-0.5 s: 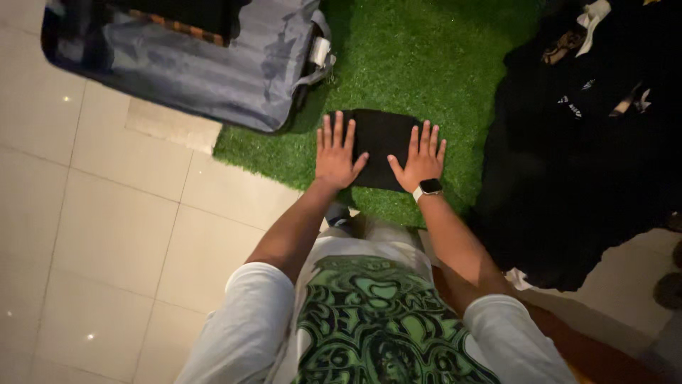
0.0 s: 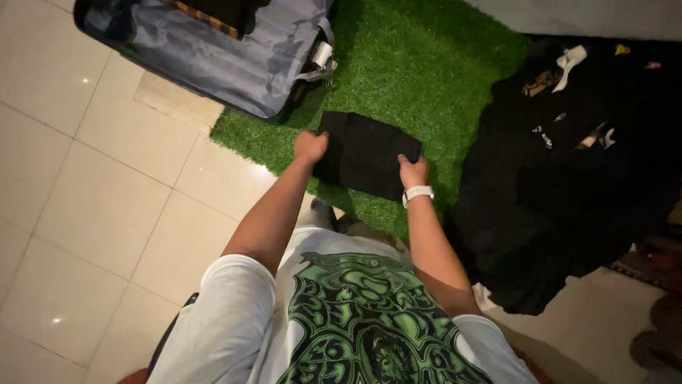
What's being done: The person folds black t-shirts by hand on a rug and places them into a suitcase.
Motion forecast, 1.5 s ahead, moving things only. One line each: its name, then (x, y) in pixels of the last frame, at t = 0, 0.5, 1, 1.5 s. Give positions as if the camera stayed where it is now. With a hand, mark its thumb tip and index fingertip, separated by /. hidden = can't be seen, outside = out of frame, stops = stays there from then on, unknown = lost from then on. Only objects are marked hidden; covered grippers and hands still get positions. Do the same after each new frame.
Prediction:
folded black t-shirt: (367, 155) (372, 140) (249, 71) outside
left hand: (327, 134)/(314, 140) (320, 129)/(318, 123) (175, 39)/(184, 34) outside
right hand: (399, 155)/(407, 155) (417, 145)/(423, 129) (302, 64)/(309, 43) outside

